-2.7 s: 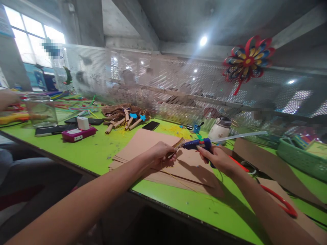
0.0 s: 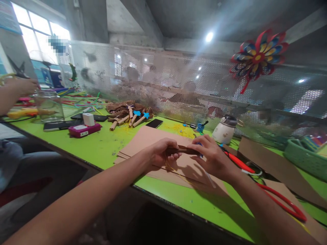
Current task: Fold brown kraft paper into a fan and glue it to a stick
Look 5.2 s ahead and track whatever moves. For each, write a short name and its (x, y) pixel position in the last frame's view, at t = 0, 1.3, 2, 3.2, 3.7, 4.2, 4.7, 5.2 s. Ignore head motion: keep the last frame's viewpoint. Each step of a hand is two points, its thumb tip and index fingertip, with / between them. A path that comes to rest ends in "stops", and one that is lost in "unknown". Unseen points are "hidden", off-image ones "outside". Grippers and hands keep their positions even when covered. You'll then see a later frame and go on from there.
folded brown kraft paper fan: (183, 150) (172, 158) (175, 154) (178, 152) (176, 152) (179, 151) (178, 159) (178, 154)
left hand: (176, 149)/(182, 151) (181, 153)/(184, 163) (181, 152)/(184, 157) (182, 150)/(186, 154) (182, 149)/(186, 153) (182, 145)/(186, 156) (183, 151)/(188, 159) (182, 148)/(185, 150)
right hand: (193, 155)/(187, 149) (188, 159)/(182, 156) (192, 152)/(190, 152) (195, 150)/(190, 146) (194, 151)/(188, 148) (198, 147)/(192, 145) (194, 149)/(187, 148) (195, 148)/(188, 142)

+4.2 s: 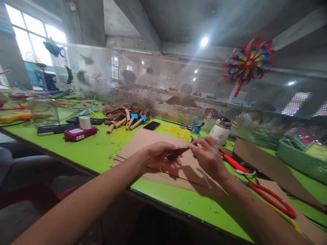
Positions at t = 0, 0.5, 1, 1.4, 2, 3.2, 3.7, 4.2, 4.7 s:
folded brown kraft paper fan: (176, 153) (175, 162) (175, 156) (170, 143) (170, 142) (170, 144) (171, 146) stops
left hand: (179, 148)/(183, 158) (180, 153)/(184, 161) (179, 150)/(182, 153) (172, 140)/(174, 141) (171, 139)/(173, 141) (171, 141)/(172, 142) (174, 143)/(175, 145) stops
right hand: (195, 149)/(188, 147) (190, 151)/(183, 150) (191, 150)/(184, 144) (196, 146)/(193, 143) (207, 157)/(201, 149) (193, 151)/(193, 159) (192, 152)/(194, 160) (192, 151)/(197, 160) (192, 152)/(198, 161)

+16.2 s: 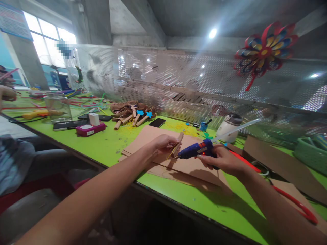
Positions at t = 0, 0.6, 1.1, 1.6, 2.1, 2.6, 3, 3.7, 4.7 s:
blue hot glue gun: (198, 149) (214, 138) (201, 148) (202, 144) stops
folded brown kraft paper fan: (178, 145) (178, 144) (179, 142) (178, 140) (176, 131) (177, 130) (177, 131) (176, 135) (177, 138)
left hand: (180, 143)/(181, 145) (180, 141)/(181, 143) (179, 141)/(181, 144) (179, 138)/(179, 142) (177, 129)/(178, 131) (177, 128)/(179, 130) (178, 128)/(179, 130) (177, 131)/(176, 134) (178, 133)/(178, 136)
right hand: (200, 157)/(203, 163) (208, 141)/(211, 142) (207, 152)/(203, 142) (184, 153)/(185, 158) (186, 144)/(187, 148) (184, 142)/(185, 147) (185, 143)/(187, 149) (183, 145)/(186, 153) (181, 147)/(180, 155)

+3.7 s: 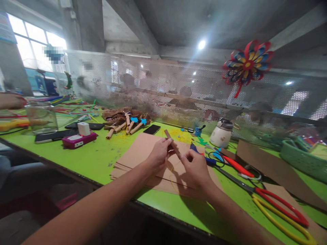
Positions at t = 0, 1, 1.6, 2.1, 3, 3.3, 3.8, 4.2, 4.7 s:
folded brown kraft paper fan: (173, 144) (173, 147) (177, 145) (177, 147) (176, 148) (175, 148) (174, 150) (177, 150) (178, 150)
left hand: (173, 140)/(173, 143) (174, 142)/(174, 145) (183, 147)/(180, 148) (181, 144)/(181, 149) (181, 146)/(179, 149) (180, 146)/(178, 148) (178, 141)/(177, 146) (180, 143)/(178, 149) (182, 144)/(179, 148)
right hand: (180, 155)/(184, 162) (177, 157)/(177, 165) stops

